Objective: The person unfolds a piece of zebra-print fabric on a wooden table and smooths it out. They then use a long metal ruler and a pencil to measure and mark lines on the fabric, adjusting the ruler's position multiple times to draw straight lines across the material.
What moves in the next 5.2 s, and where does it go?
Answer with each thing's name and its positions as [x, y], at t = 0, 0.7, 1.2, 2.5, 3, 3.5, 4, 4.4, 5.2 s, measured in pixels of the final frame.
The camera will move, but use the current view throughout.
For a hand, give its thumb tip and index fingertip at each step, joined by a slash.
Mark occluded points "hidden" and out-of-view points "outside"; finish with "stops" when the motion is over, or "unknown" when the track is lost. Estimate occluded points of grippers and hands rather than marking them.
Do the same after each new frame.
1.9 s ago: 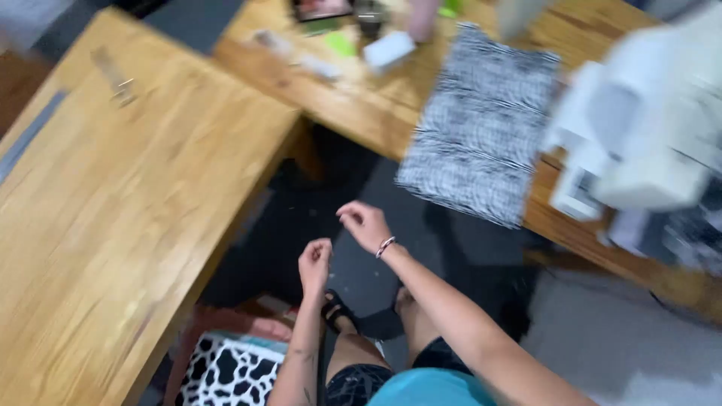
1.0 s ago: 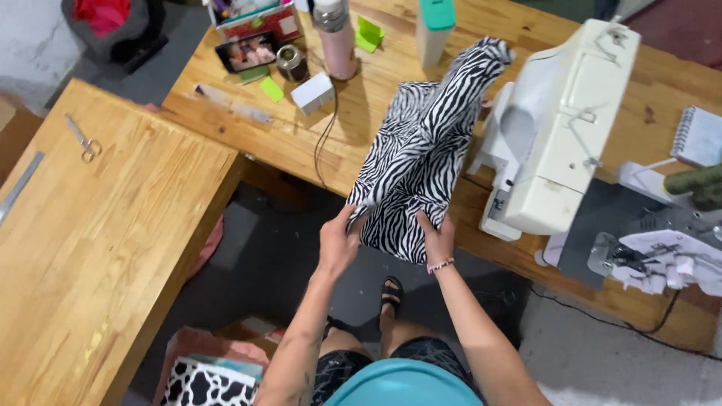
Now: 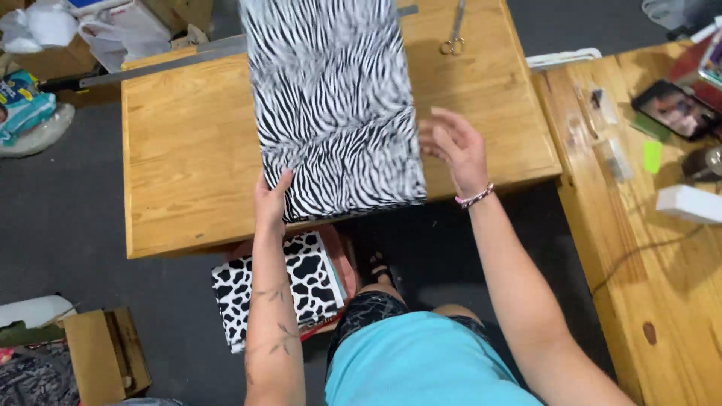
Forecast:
zebra-print fabric: [333, 101] [333, 128] [348, 98] [297, 113] [343, 116] [399, 95] [326, 79] [333, 101] [348, 111]
metal scissors: [456, 29] [456, 29] [489, 48] outside stops
left hand: [290, 170]/[272, 160] [290, 222]/[296, 230] [337, 180]/[342, 181] [301, 188]/[303, 147] [282, 235]/[237, 233] [285, 236]/[280, 234] [88, 182]/[80, 173] [293, 145]/[290, 131] [329, 179]/[301, 193]
right hand: [434, 128]/[433, 109] [435, 77]/[444, 58] [476, 91]/[481, 73] [450, 97]/[452, 84] [464, 106]/[467, 99] [496, 109]/[495, 101] [498, 95]/[492, 86] [490, 101]/[478, 92] [480, 85]/[486, 75]

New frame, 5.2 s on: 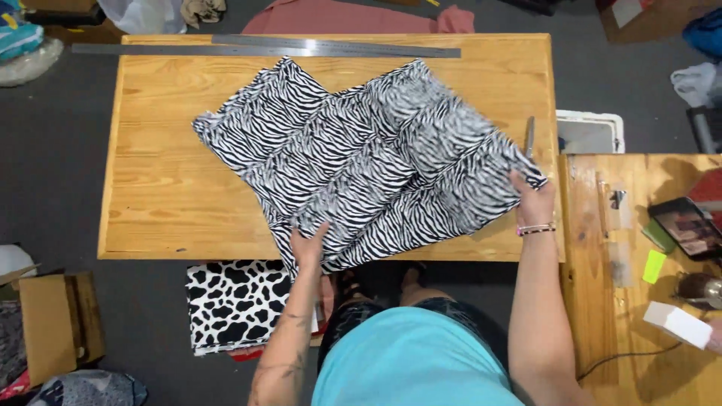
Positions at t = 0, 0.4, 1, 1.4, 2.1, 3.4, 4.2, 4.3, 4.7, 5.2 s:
zebra-print fabric: [367, 169] [364, 169] [388, 170] [384, 169] [340, 160] [288, 154] [302, 163] [300, 163] [307, 166] [340, 162]
metal scissors: [530, 141] [530, 141] [530, 141] [530, 141] [530, 141] [530, 141] [530, 141] [530, 141] [530, 141] [586, 141]
left hand: [330, 223]/[297, 226] [206, 171]/[207, 163] [389, 264]/[381, 246] [341, 261]/[324, 228] [153, 188]/[139, 176] [96, 196]/[109, 183] [144, 241]/[136, 249] [142, 241]/[126, 251] [286, 194]/[254, 189] [420, 158]/[419, 149]
right hand: [509, 172]/[517, 162] [541, 206]/[586, 202] [446, 178]/[478, 157] [404, 190]/[409, 176] [501, 239]/[507, 225] [411, 259]/[449, 241] [439, 250]/[476, 202] [439, 249]/[475, 201] [465, 215]/[475, 205] [517, 182]/[528, 168]

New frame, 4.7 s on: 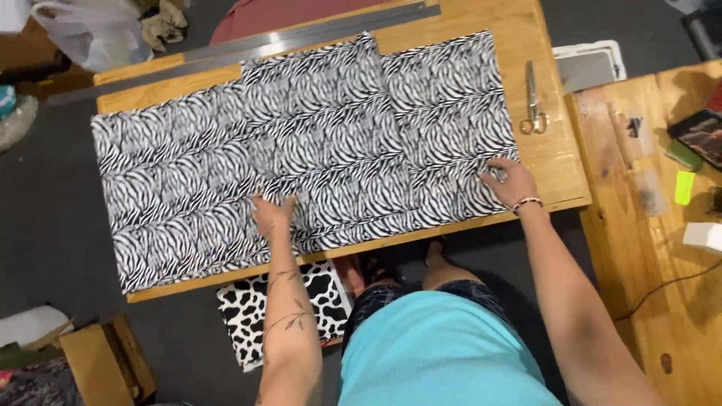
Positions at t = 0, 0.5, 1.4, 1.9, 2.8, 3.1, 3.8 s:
zebra-print fabric: [310, 164] [346, 150] [321, 150] [310, 161] [304, 167] [303, 168] [315, 171]
left hand: [296, 196]/[263, 199] [427, 128]/[423, 118] [319, 239]/[320, 243] [228, 256]/[232, 262] [227, 254]/[236, 259] [228, 255]/[237, 260] [251, 255]/[238, 270]
right hand: [480, 176]/[487, 163] [525, 130]/[535, 113] [484, 167]/[504, 144] [492, 164]/[501, 151] [509, 159]/[516, 151] [508, 163]/[513, 155] [524, 148]/[538, 145]

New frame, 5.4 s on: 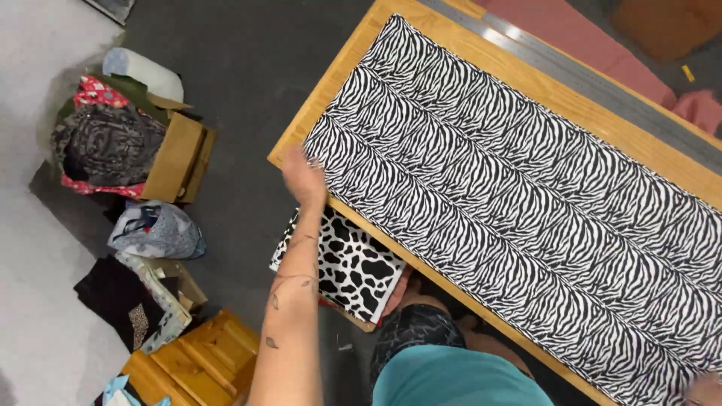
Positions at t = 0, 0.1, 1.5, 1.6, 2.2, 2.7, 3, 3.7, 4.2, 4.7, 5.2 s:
zebra-print fabric: [508, 209] [501, 202] [505, 199] [506, 206] [523, 216] [534, 234] [541, 235] [558, 256] [559, 250] [556, 257] [558, 250]
left hand: [316, 164]/[299, 143] [353, 159]/[328, 130] [353, 156]/[319, 130] [353, 157]/[317, 132] [557, 357]/[581, 349] [580, 375]/[588, 381] [589, 383]/[594, 385] outside outside outside outside

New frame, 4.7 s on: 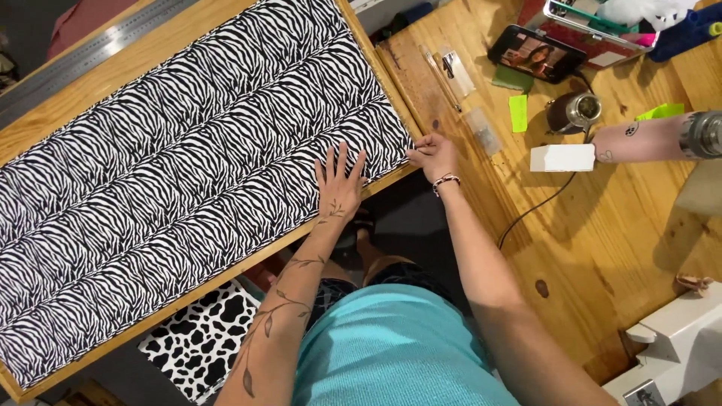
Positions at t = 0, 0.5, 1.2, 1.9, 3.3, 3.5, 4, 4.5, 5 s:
zebra-print fabric: [201, 189] [193, 187] [181, 190] [165, 186] [169, 190] [181, 189] stops
metal scissors: hidden hidden hidden [353, 81] [424, 87] stops
long metal ruler: [85, 69] [85, 69] [85, 69] [85, 69] [85, 69] [85, 69] [85, 69] outside outside
shorter metal ruler: [104, 43] [104, 43] [104, 43] [104, 43] [104, 43] [104, 43] [104, 43] [57, 65] [59, 63]
left hand: [366, 173]/[365, 148] [366, 175]/[364, 148] [347, 143]/[340, 118] [359, 137]/[337, 80] [300, 156]/[281, 131] [228, 184]/[205, 166] [104, 207]/[100, 202] [77, 165]/[76, 159] [37, 109]/[19, 98]
right hand: [405, 152]/[417, 143] [413, 150]/[419, 140] [381, 127]/[401, 115] [351, 87]/[352, 89] [327, 82]/[331, 67] [261, 63]/[274, 25] [195, 28]/[184, 2] [187, 16]/outside [215, 15]/outside

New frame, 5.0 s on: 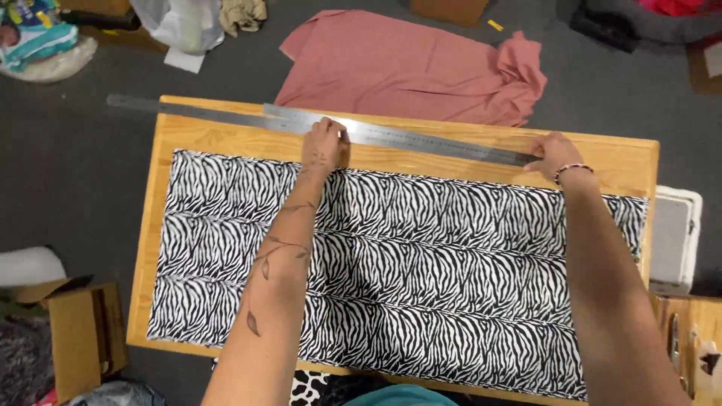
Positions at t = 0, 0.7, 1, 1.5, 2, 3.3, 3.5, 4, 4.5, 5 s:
long metal ruler: [322, 127] [313, 144] [298, 161] [347, 188] [353, 188] [350, 176] stops
shorter metal ruler: [395, 133] [399, 152] [391, 168] [439, 184] [455, 183] [444, 181] stops
pencil: [689, 362] [689, 362] [689, 362] [689, 362] [689, 362] [689, 362] [689, 362] [683, 346] [644, 328] [523, 270]
left hand: [344, 146]/[342, 132] [344, 153]/[341, 130] [343, 174]/[338, 165] [386, 192]/[384, 173] [439, 195]/[436, 175] [552, 381]/[549, 330] [531, 372]/[528, 320] [530, 373]/[528, 323] [523, 376]/[528, 342] [462, 333]/[462, 320]
right hand: [523, 168]/[529, 151] [534, 188]/[533, 178] [537, 203]/[536, 193] [576, 206]/[589, 194] [550, 254]/[557, 243] [661, 391]/[667, 387] [688, 370]/[691, 366] [678, 370]/[684, 367] [644, 327]/[645, 323] [527, 276]/[522, 268]

